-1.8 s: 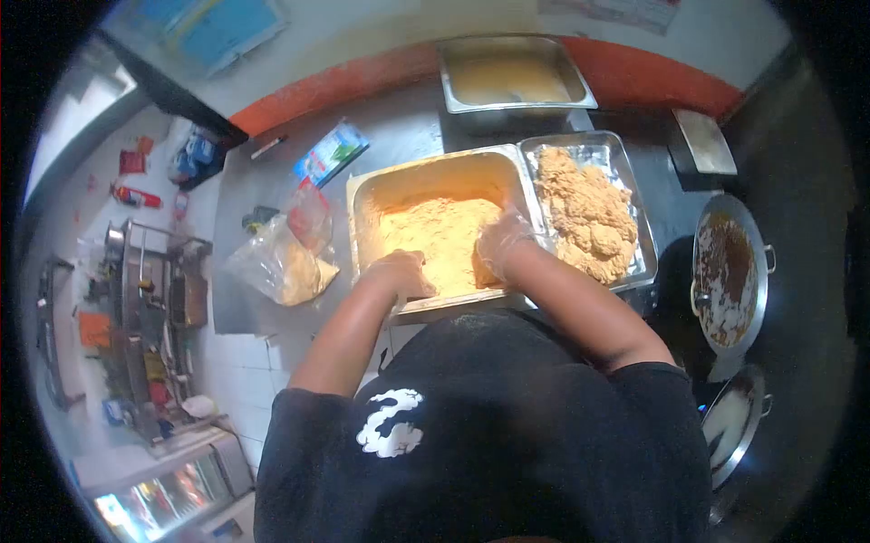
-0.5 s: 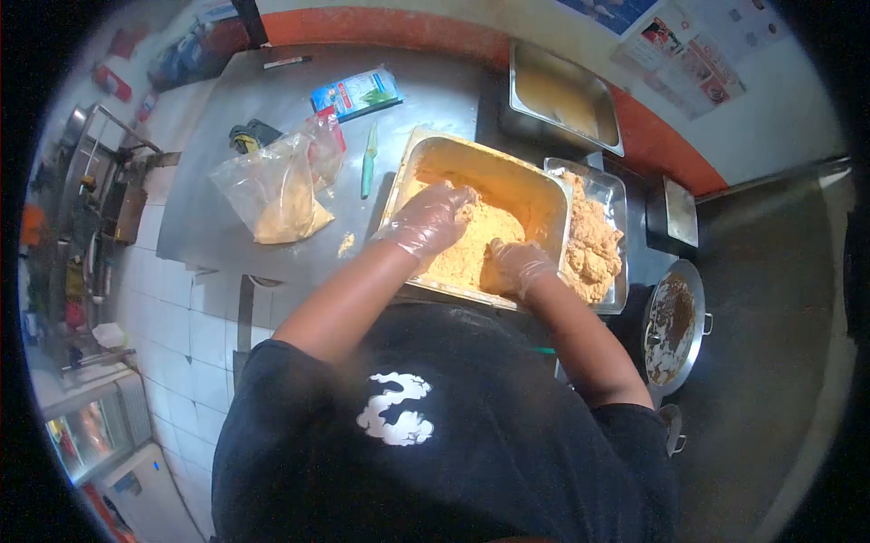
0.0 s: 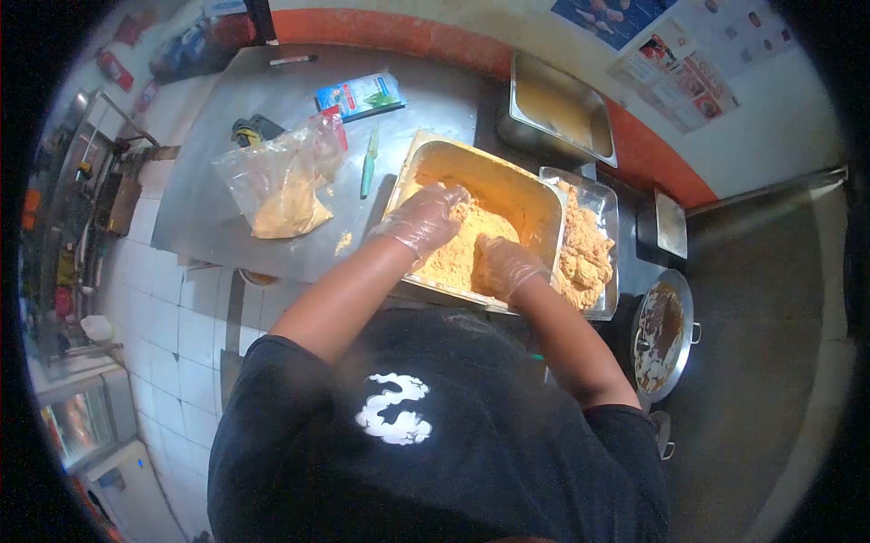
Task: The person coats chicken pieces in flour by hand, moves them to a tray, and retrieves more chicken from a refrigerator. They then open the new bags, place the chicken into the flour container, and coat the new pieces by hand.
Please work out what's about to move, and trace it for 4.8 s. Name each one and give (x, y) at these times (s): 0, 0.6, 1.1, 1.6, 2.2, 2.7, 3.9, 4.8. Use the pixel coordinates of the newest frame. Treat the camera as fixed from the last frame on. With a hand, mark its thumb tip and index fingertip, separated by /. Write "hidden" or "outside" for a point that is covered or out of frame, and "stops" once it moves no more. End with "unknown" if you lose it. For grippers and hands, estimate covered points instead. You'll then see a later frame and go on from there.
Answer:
flour-coated chicken piece: (485, 247) (510, 246) (613, 237) (600, 260) hidden hidden hidden hidden
flour-coated chicken piece: (458, 210) (462, 222) (593, 215) hidden hidden hidden hidden hidden
left hand: (457, 224)/(462, 198) (454, 235)/(463, 218) (586, 223)/(601, 201) (506, 257)/(516, 218) (456, 250)/(457, 209) (457, 259)/(451, 221) (473, 214)/(469, 185) (301, 488)/(297, 485)
right hand: (489, 254)/(490, 250) (521, 247)/(518, 241) (610, 229)/(616, 219) (604, 263)/(609, 244) (500, 276)/(499, 271) (456, 250)/(465, 224) (522, 230)/(520, 222) (480, 220)/(486, 214)

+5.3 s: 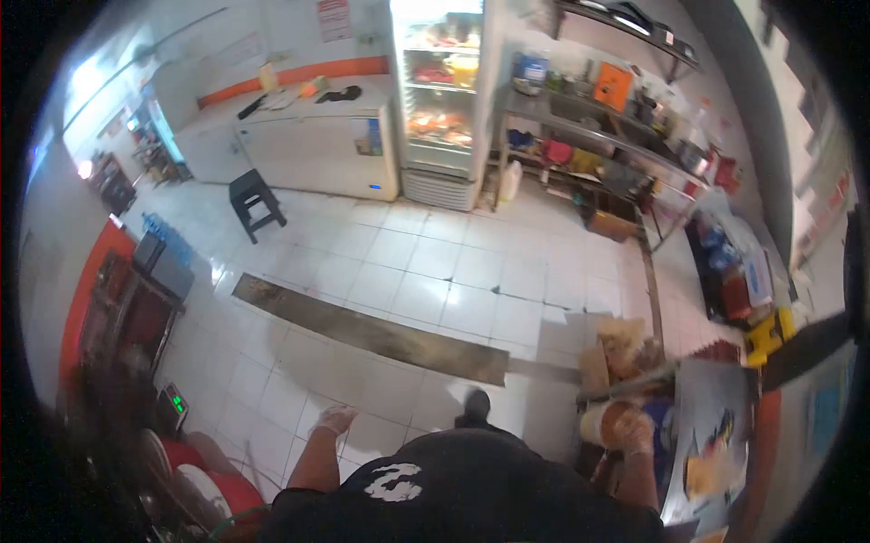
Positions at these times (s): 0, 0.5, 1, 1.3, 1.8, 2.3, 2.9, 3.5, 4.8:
glass refrigerator door: (439, 75) (439, 75) (439, 75) (439, 75) (439, 75) (449, 56) (539, 132) (461, 33) (461, 33)
left hand: (353, 418)/(354, 413) (322, 399)/(314, 408) (297, 247)/(298, 248) (342, 114)/(349, 110) (383, 49)/(386, 56) (390, 57)/(393, 60) (357, 84)/(360, 84) (364, 70)/(367, 73) (421, 38)/(421, 30)
right hand: (624, 410)/(624, 411) (505, 252)/(506, 250) (470, 222)/(474, 223) (474, 215)/(481, 220) (444, 146)/(451, 149) (392, 155)/(401, 163) (424, 162)/(432, 168) (423, 34)/(428, 30) (461, 34)/(464, 25)

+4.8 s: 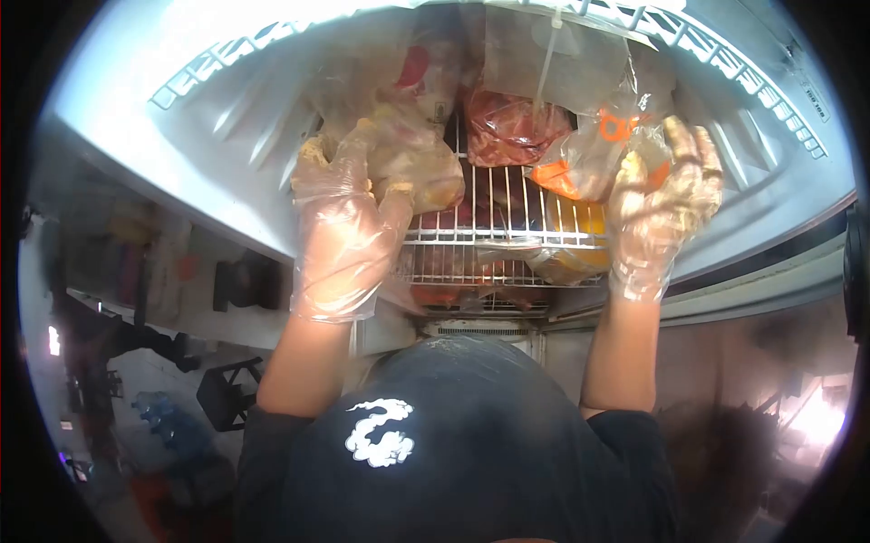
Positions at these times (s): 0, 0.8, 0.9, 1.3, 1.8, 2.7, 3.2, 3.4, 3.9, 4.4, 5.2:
small knotted bag of yellowish chicken: (405, 166) (410, 171) (459, 156) (490, 154) (609, 164) (632, 169) (597, 193) (601, 189) (611, 176) (621, 164) (621, 164)
red-strip zip bag of chicken: hidden hidden hidden hidden hidden hidden (450, 142) (447, 172) (435, 155) (448, 173) (373, 112)
red-printed bag of chicken: hidden hidden hidden hidden hidden hidden (392, 69) (392, 69) (392, 69) (414, 74) (466, 87)
left hand: (393, 185)/(369, 122) (555, 266)/(575, 225) (585, 293)/(615, 252) (404, 195)/(383, 110) (559, 209)/(538, 136) (423, 59)/(412, 39) (498, 175)/(493, 157) (523, 225)/(518, 225) (472, 173)/(475, 155) (434, 72)/(435, 61) (369, 172)/(363, 154)
right hand: (626, 156)/(663, 117) (455, 223)/(456, 175) (463, 214)/(469, 174) (543, 174)/(553, 159) (637, 138)/(644, 114) (664, 198)/(703, 156) (647, 184)/(687, 147) (620, 168)/(653, 129) (530, 195)/(631, 135) (476, 236)/(485, 164) (452, 208)/(436, 169)

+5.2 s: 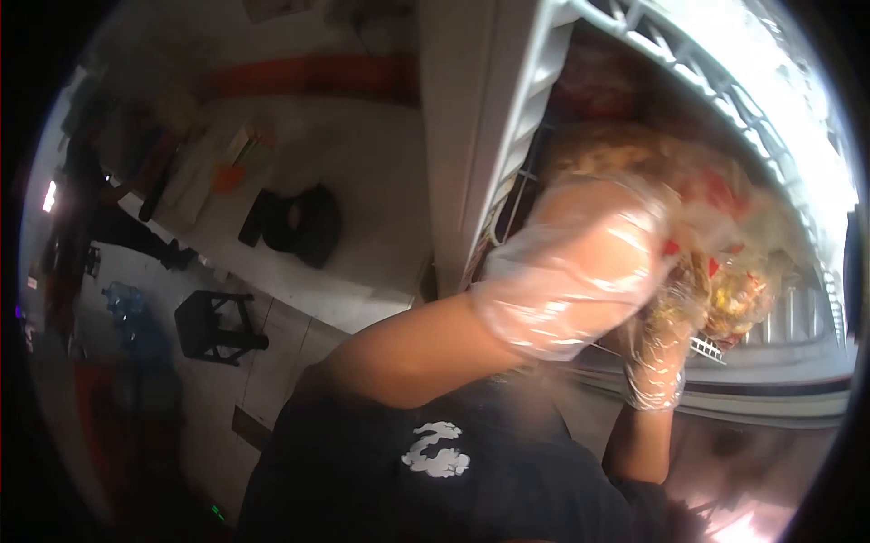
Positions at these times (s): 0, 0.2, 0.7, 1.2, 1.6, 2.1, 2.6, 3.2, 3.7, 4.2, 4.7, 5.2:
red-strip zip bag of chicken: (605, 156) (646, 253) (669, 245) (669, 254) (669, 262) (594, 231) (603, 225) (621, 229) (615, 228) (613, 230) (607, 224) (614, 236)
red-printed bag of chicken: (687, 190) (620, 141) (526, 134) (558, 197) (597, 177) (603, 85) hidden hidden hidden hidden hidden hidden
red-printed bag of chicken: hidden hidden hidden hidden hidden hidden hidden hidden hidden (675, 156) (672, 163) (707, 219)
left hand: (657, 251)/(663, 233) (657, 212)/(653, 215) (627, 36)/outside (411, 95)/(408, 55) (599, 215)/(601, 173) (641, 347)/(669, 337) (660, 329)/(688, 317) (648, 326)/(685, 316) (638, 328)/(682, 320) (646, 327)/(677, 316) (649, 324)/(682, 315) (638, 330)/(657, 326)
right hand: (633, 282)/(648, 249) (623, 297)/(652, 232) (635, 291)/(635, 238) (625, 298)/(633, 272) (630, 315)/(657, 269) (715, 232)/(705, 204) (658, 126)/(640, 103) (729, 204)/(723, 177) (699, 155)/(689, 128) (689, 114)/(678, 88) (650, 138)/(636, 111) (715, 212)/(716, 186)

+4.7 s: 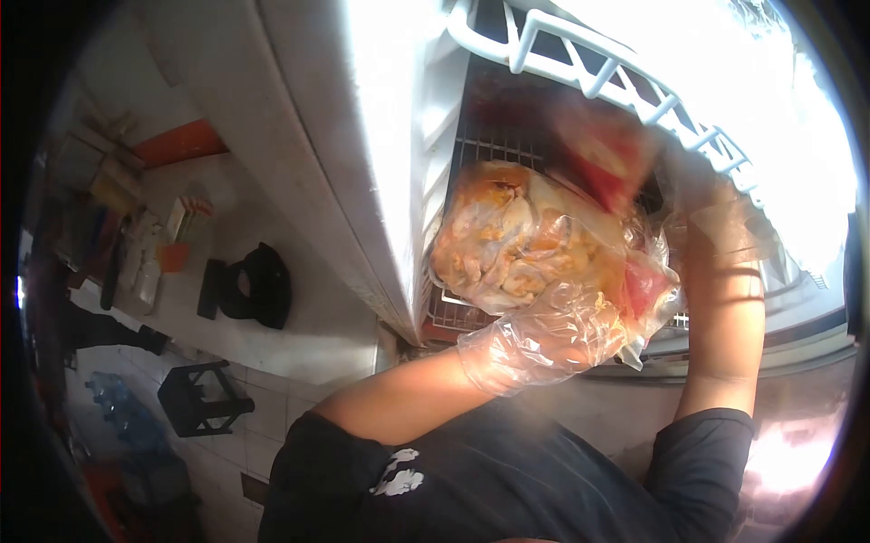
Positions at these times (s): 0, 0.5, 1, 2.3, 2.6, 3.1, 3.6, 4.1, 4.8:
red-strip zip bag of chicken: (537, 244) (550, 249) (551, 249) (559, 250) (559, 250) (559, 250) (559, 250) (546, 246) (531, 242)
red-printed bag of chicken: (601, 152) (650, 196) (654, 208) (691, 271) (704, 299) (692, 291) (689, 294) (682, 249) hidden
left hand: (607, 324)/(639, 309) (598, 329)/(618, 321) (595, 332)/(612, 329) (674, 373)/(671, 264) (685, 374)/(694, 302) (657, 346)/(668, 302) (660, 338)/(659, 285) (626, 350)/(640, 266) (607, 344)/(639, 288)
right hand: (571, 133)/(552, 108) (657, 188)/(654, 161) (666, 199)/(665, 172) (722, 321)/(733, 276) (722, 366)/(719, 291) (705, 346)/(715, 302) (719, 346)/(721, 296) (744, 247)/(731, 223) (710, 136)/(702, 128)

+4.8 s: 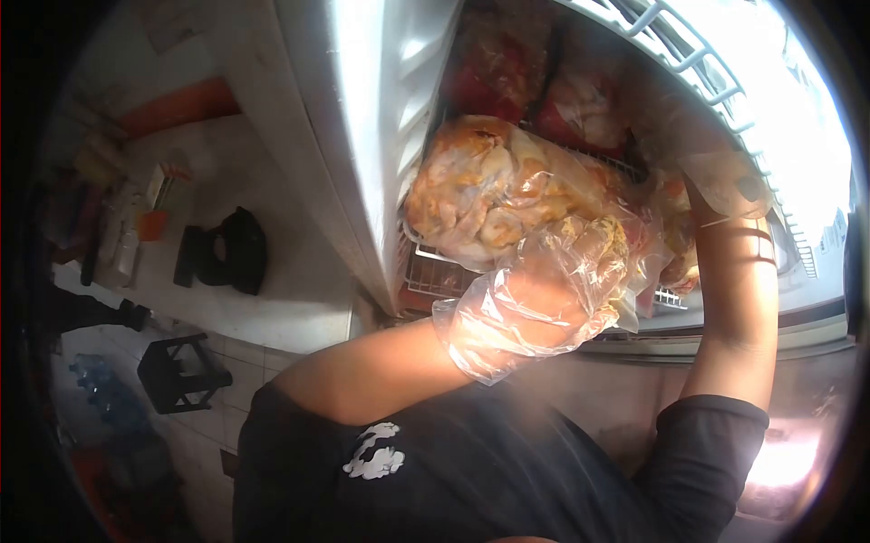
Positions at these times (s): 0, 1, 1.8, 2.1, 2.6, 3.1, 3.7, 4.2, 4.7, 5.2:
glass refrigerator door: (782, 434) (782, 434) (782, 434) (782, 434) (782, 434) (782, 434) (782, 434) (782, 434) (653, 506) (591, 322)
red-strip zip bag of chicken: (517, 197) (523, 205) (574, 212) (574, 212) (588, 191) (551, 111) (566, 116) (566, 116) (566, 116) hidden
clear bag of marinated chicken: hidden (719, 208) (722, 250) (708, 241) (697, 229) (717, 251) (569, 384) (389, 421) (292, 388) outside
left hand: (597, 313)/(635, 250) (565, 296)/(606, 249) (592, 74)/(582, 23) (588, 59)/(575, 14) (610, 227)/(636, 173) (579, 65)/(564, 38) (526, 412)/(553, 312) (352, 455)/(374, 404) (272, 416)/(280, 388) outside
right hand: (710, 110)/(701, 103) (743, 157)/(735, 144) (748, 243)/(745, 226) (748, 246)/(748, 231) (747, 246)/(749, 237) (755, 255)/(758, 255) (690, 374)/(667, 292) outside outside outside

